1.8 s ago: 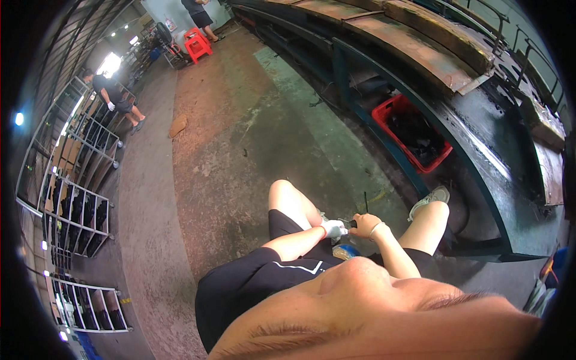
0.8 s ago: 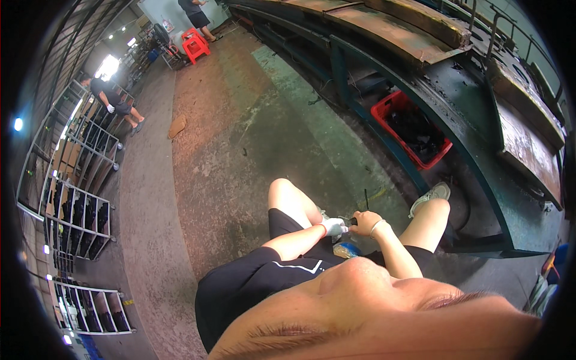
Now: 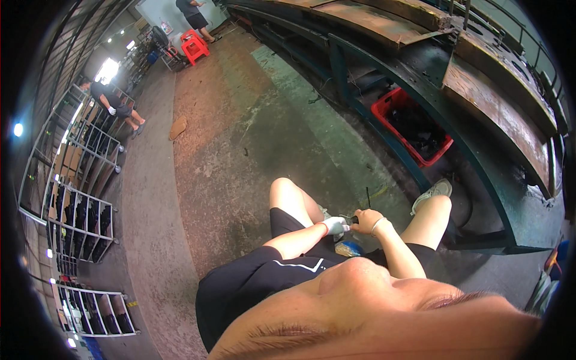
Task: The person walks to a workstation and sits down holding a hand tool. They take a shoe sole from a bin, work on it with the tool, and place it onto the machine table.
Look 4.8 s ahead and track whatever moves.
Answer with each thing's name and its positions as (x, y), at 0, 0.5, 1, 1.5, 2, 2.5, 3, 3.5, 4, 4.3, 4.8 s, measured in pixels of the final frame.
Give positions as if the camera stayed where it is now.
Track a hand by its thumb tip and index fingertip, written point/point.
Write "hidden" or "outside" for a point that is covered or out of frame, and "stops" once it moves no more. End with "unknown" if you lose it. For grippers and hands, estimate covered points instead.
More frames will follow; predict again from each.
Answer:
black-handled hook tool: (354, 220) (355, 220) (351, 217) (352, 218) (351, 212) (349, 217) (350, 216) (350, 218) (349, 199) (364, 195) (363, 177)
left hand: (351, 226)/(341, 235) (351, 230)/(344, 236) (347, 229)/(343, 233) (344, 229)/(341, 230) (342, 229)/(346, 229) (339, 229)/(343, 230) (338, 229)/(340, 231) (338, 229)/(341, 231) (343, 224)/(346, 228) (361, 207)/(366, 214) (361, 192)/(361, 186)
right hand: (351, 228)/(360, 218) (353, 228)/(360, 218) (348, 227)/(356, 217) (350, 229)/(357, 219) (348, 221)/(354, 208) (348, 226)/(352, 214) (348, 227)/(353, 215) (347, 227)/(353, 216) (345, 206)/(352, 198) (358, 196)/(365, 192) (385, 192)/(387, 193)

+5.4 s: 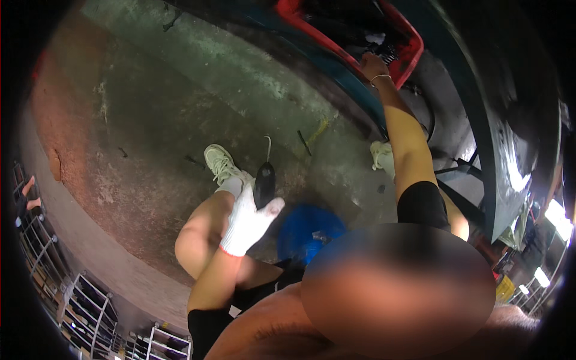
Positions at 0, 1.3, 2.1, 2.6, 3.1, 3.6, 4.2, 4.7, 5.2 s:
black-handled hook tool: (265, 182) (288, 191) (314, 266) (297, 184) (286, 180) (228, 225) (249, 237) (253, 227) (258, 228)
black rubber shoe sole: hidden (328, 159) (356, 277) (395, 223) (469, 250) (518, 233) (519, 212) stops
left hand: (275, 201)/(265, 189) (301, 194)/(290, 178) (332, 275)/(347, 254) (317, 189)/(317, 179) (300, 185)/(300, 179) (237, 216)/(248, 210) (254, 229)/(260, 228) (261, 221)/(267, 220) (270, 223)/(272, 221)
right hand: (362, 60)/(364, 58) (358, 158)/(371, 143) (355, 305)/(330, 299) (387, 264)/(396, 232) (447, 273)/(456, 258) (505, 246)/(516, 243) (519, 223)/(528, 212) stops

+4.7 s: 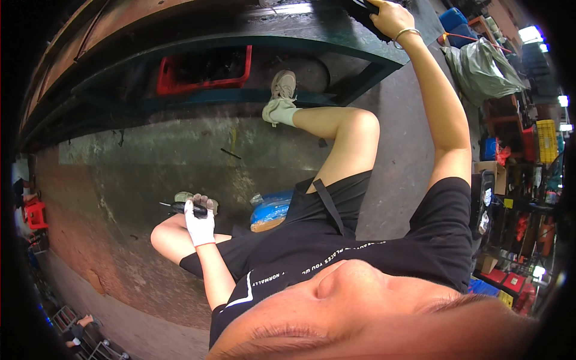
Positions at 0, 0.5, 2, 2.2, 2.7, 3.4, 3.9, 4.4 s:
black rubber shoe sole: (365, 13) (339, 13) (269, 16) (262, 13) (239, 68) (415, 16) (371, 5) (360, 4)
right hand: (378, 12)/(371, 0) (351, 11)/outside (302, 45)/(288, 21) (294, 43)/(282, 17) (272, 92)/(272, 61) (426, 45)/(437, 27) (383, 35)/(382, 13) (377, 42)/(370, 17)

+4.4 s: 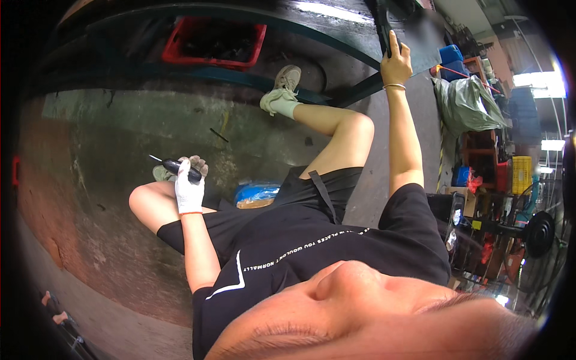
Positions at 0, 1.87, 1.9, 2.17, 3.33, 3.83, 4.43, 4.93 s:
right hand: (387, 55)/(388, 34) (255, 92)/(255, 93) (250, 105)/(249, 106) (264, 144)/(261, 146) stops

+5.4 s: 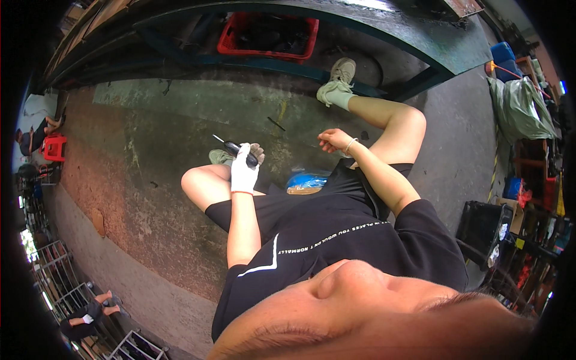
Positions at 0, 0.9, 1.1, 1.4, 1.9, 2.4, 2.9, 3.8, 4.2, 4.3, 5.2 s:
black-handled hook tool: (235, 150) (237, 149) (236, 150) (236, 150) (236, 149) (246, 148) (242, 151) (260, 146) (259, 145) (260, 147) (282, 56)
left hand: (246, 145)/(249, 145) (247, 145)/(250, 144) (247, 145)/(250, 145) (246, 146)/(250, 146) (247, 146)/(251, 146) (259, 145)/(260, 146) (255, 148)/(256, 148) (264, 155)/(267, 144) (264, 152)/(267, 143) (265, 153)/(270, 143) (270, 153)/(268, 154)
right hand: (321, 136)/(318, 139) (321, 136)/(320, 140) (320, 137)/(319, 140) (319, 138)/(318, 140) (317, 135)/(320, 143) (304, 140)/(303, 142) (279, 171)/(279, 166) (258, 156)/(262, 143) (258, 155)/(263, 140) (259, 158)/(263, 142) (276, 62)/(284, 53)

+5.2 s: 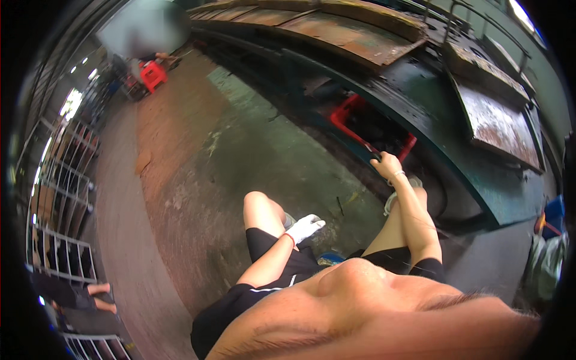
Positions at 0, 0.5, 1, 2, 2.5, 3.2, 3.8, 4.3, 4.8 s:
black-handled hook tool: (376, 156) (370, 172) (364, 170) (350, 167) (348, 166) stops
left hand: (325, 223)/(322, 222) (322, 218)/(318, 216) (320, 234)/(317, 241) (312, 235)/(309, 238) stops
right hand: (370, 158)/(378, 155) (370, 176)/(376, 170) (366, 175)/(371, 170) (349, 170)/(355, 166) stops

